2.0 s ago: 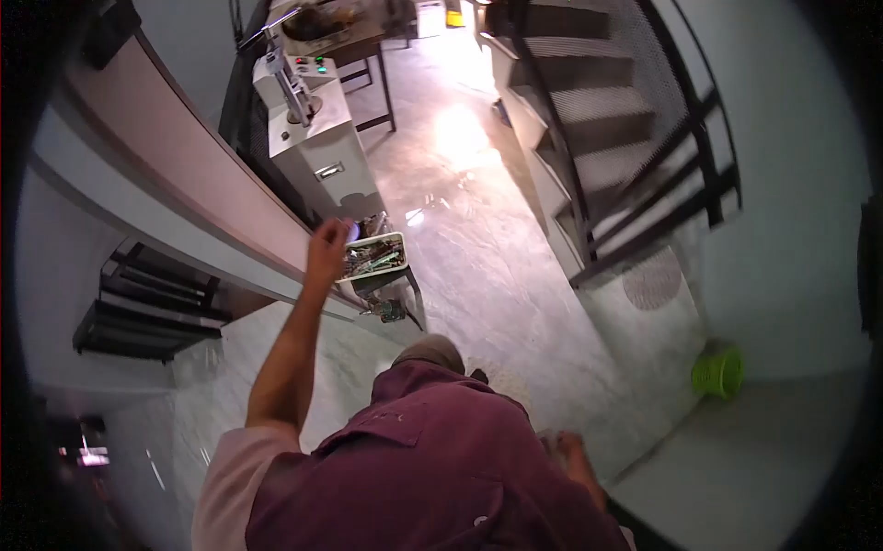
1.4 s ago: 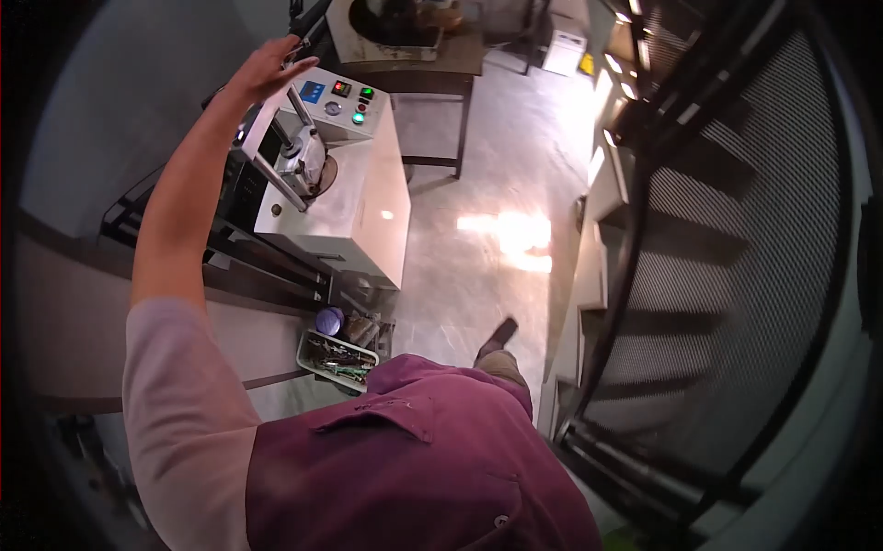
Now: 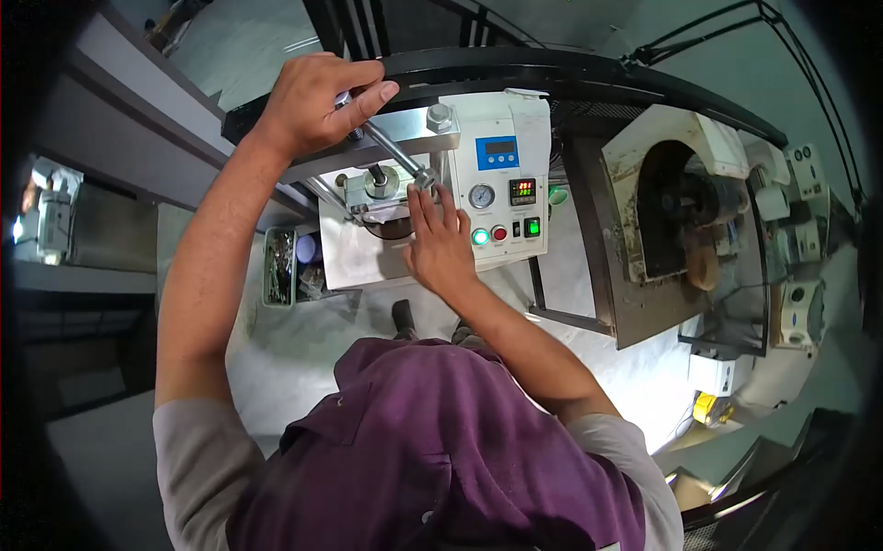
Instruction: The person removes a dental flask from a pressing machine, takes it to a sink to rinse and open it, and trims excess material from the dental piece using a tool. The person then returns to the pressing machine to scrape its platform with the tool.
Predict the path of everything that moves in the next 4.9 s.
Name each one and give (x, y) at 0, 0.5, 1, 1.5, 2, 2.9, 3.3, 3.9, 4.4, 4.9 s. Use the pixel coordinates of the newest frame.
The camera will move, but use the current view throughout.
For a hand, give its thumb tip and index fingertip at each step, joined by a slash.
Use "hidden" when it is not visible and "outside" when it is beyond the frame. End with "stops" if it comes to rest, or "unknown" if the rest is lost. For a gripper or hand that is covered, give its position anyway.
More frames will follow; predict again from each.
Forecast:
press screw with T-handle: (350, 105) (345, 103) (344, 99) (337, 98) stops
left hand: (391, 86)/(360, 90) (385, 86)/(363, 88) (380, 81)/(365, 79) (377, 79)/(357, 81) (374, 78)/(355, 82) (375, 81)/(341, 97) stops
right hand: (417, 244)/(417, 189) (416, 236)/(412, 183) (447, 274)/(448, 238) (504, 230)/(558, 210) (499, 237)/(553, 210) stops

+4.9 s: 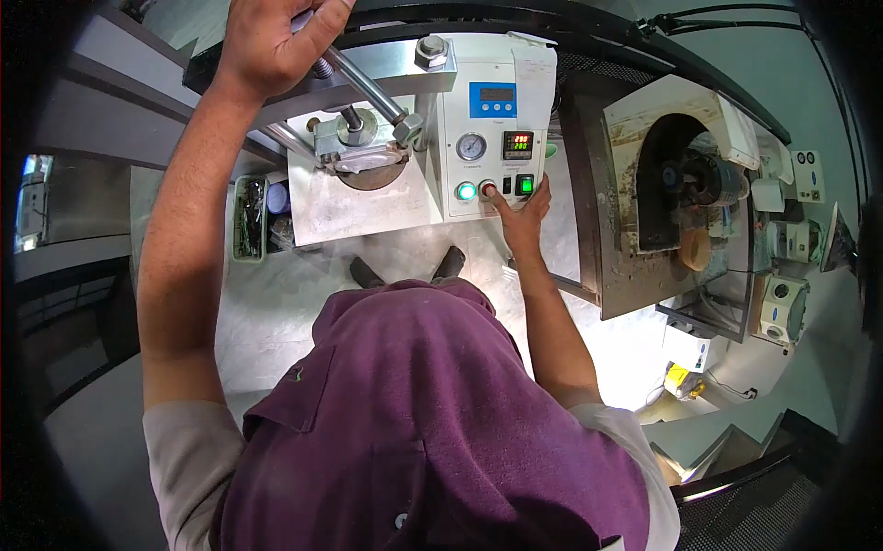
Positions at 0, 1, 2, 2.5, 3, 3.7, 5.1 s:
press screw with T-handle: (306, 23) (306, 24) (338, 16) (379, 12) (392, 34) (404, 11) (511, 10)
left hand: outside/(302, 23) outside/(303, 23) outside (270, 20)/(254, 32) (135, 154)/(160, 139) (285, 261)/(288, 265) (224, 248)/(223, 246)

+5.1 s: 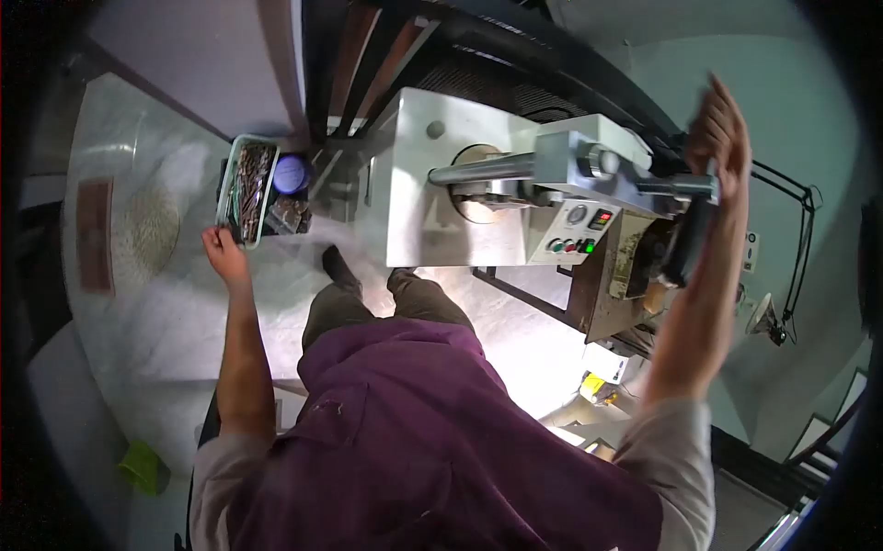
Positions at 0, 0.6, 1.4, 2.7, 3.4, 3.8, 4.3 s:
press screw with T-handle: (704, 187) (682, 173) (619, 104) (663, 149) (715, 187) (722, 196) (722, 196)
small black cloth: (225, 231) (336, 257) hidden hidden hidden hidden hidden
left hand: (225, 230)/(222, 228) (335, 260)/(333, 244) (504, 212)/(509, 146) (511, 237)/(509, 178) (521, 243)/(523, 176) (514, 218)/(515, 154) (499, 208)/(507, 161)
right hand: (727, 93)/(736, 128) (625, 358)/(646, 324) (573, 242)/(593, 202) (693, 195)/(699, 193) (745, 286)/(744, 276) (581, 241)/(595, 208) (541, 205)/(567, 170)

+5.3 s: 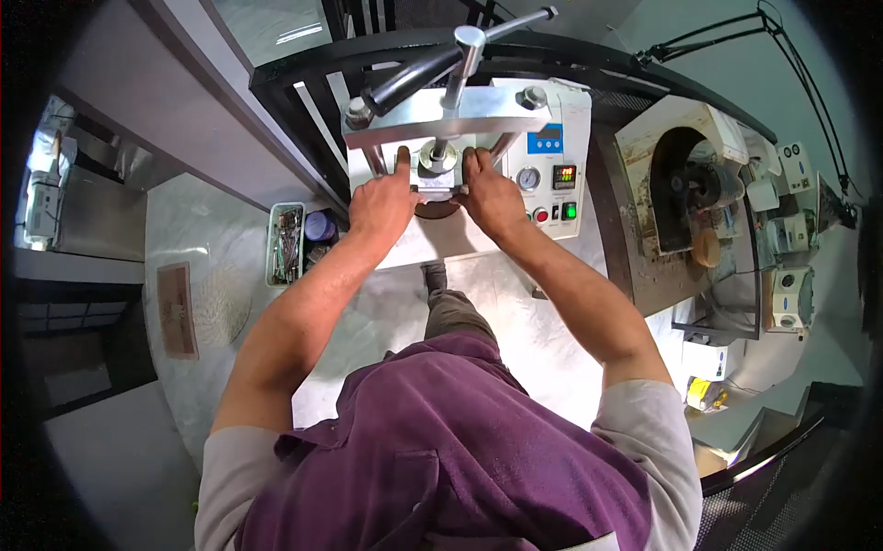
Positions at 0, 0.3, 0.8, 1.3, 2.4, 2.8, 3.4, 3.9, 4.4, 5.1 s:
metal dental flask: (436, 183) (437, 170) (440, 165) (434, 161) (428, 154) (427, 159) (442, 160) (440, 160) (437, 163) (433, 163)
small black cloth: hidden hidden hidden hidden (324, 417) (311, 376) hidden hidden hidden (418, 231)
left hand: (419, 194)/(400, 147) (423, 187)/(400, 141) (426, 182)/(394, 156) (427, 189)/(393, 159) (323, 405)/(323, 407) (319, 366)/(311, 363) (412, 166)/(406, 140) (420, 167)/(408, 140) (417, 170)/(394, 136) (438, 225)/(428, 199)
right hand: (458, 196)/(472, 152) (457, 186)/(470, 147) (441, 192)/(467, 157) (434, 184)/(464, 153) (408, 169)/(450, 143) (457, 182)/(454, 134) (457, 179)/(482, 153) (473, 171)/(488, 147) (478, 152)/(480, 149) (430, 173)/(463, 131)

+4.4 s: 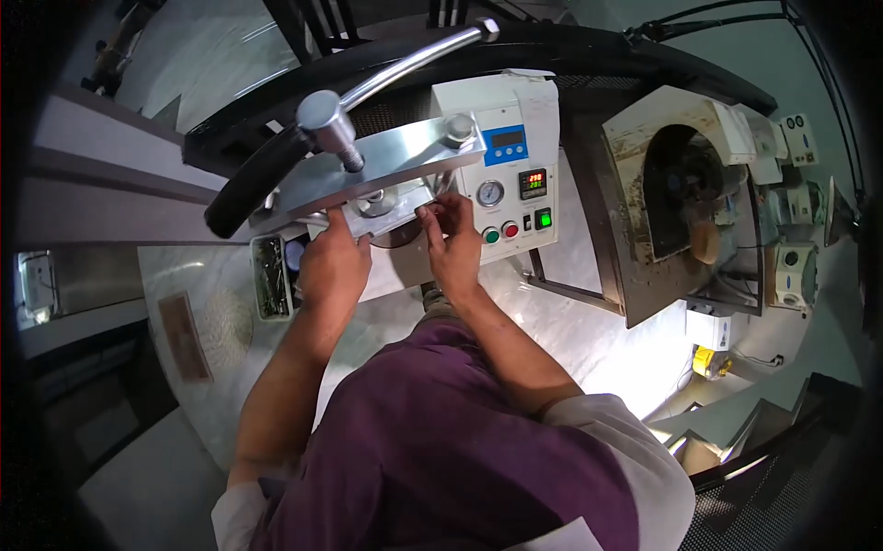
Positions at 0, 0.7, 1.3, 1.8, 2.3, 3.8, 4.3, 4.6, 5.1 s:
metal dental flask: (389, 214) (389, 213) (390, 214) (389, 217) (385, 210) (345, 270) (353, 269) stops
small black cloth: hidden (378, 301) hidden hidden (372, 324) (309, 383) (289, 435) (285, 424) (255, 396)
left hand: (365, 237)/(333, 202) (396, 296)/(384, 261) (344, 253)/(332, 210) (369, 279)/(351, 242) (399, 329)/(385, 299) (320, 372)/(318, 365) (284, 437)/(284, 425) (266, 423)/(275, 419) (250, 399)/(250, 397)
right hand: (429, 205)/(433, 197) (381, 234)/(410, 179) (416, 228)/(409, 199) (414, 233)/(437, 209) (398, 243)/(419, 192) (377, 289)/(362, 253) (299, 436)/(297, 423) (298, 425)/(295, 420) (275, 317)/(282, 320)

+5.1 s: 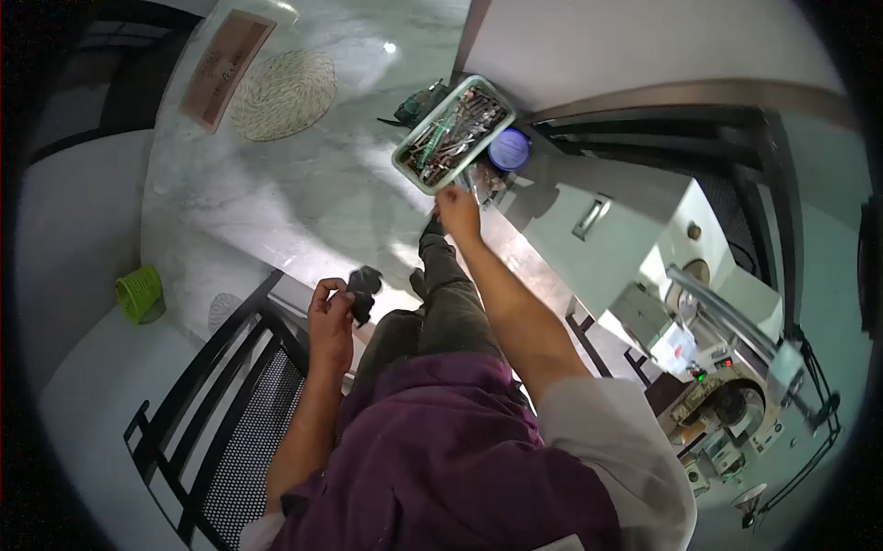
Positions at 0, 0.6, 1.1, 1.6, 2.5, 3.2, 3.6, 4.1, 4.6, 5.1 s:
small black cloth: (362, 292) (353, 314) (600, 355) (681, 372) (687, 357) (683, 356) (679, 358) (677, 355) (682, 354) (672, 340)
black-handled knife tool: hidden (457, 173) (537, 393) (675, 406) (710, 377) stops
left hand: (348, 290)/(346, 284) (334, 274)/(346, 284) (604, 370)/(596, 356) (671, 377)/(678, 377) (666, 371)/(683, 368) (665, 367)/(684, 362) (658, 367)/(704, 345) (660, 365)/(699, 338) (667, 374)/(697, 332) (658, 363)/(683, 320)
right hand: (435, 187)/(434, 194) (454, 162)/(461, 172) (538, 397)/(529, 390) (668, 394)/(656, 399) (688, 370)/(705, 380) stops

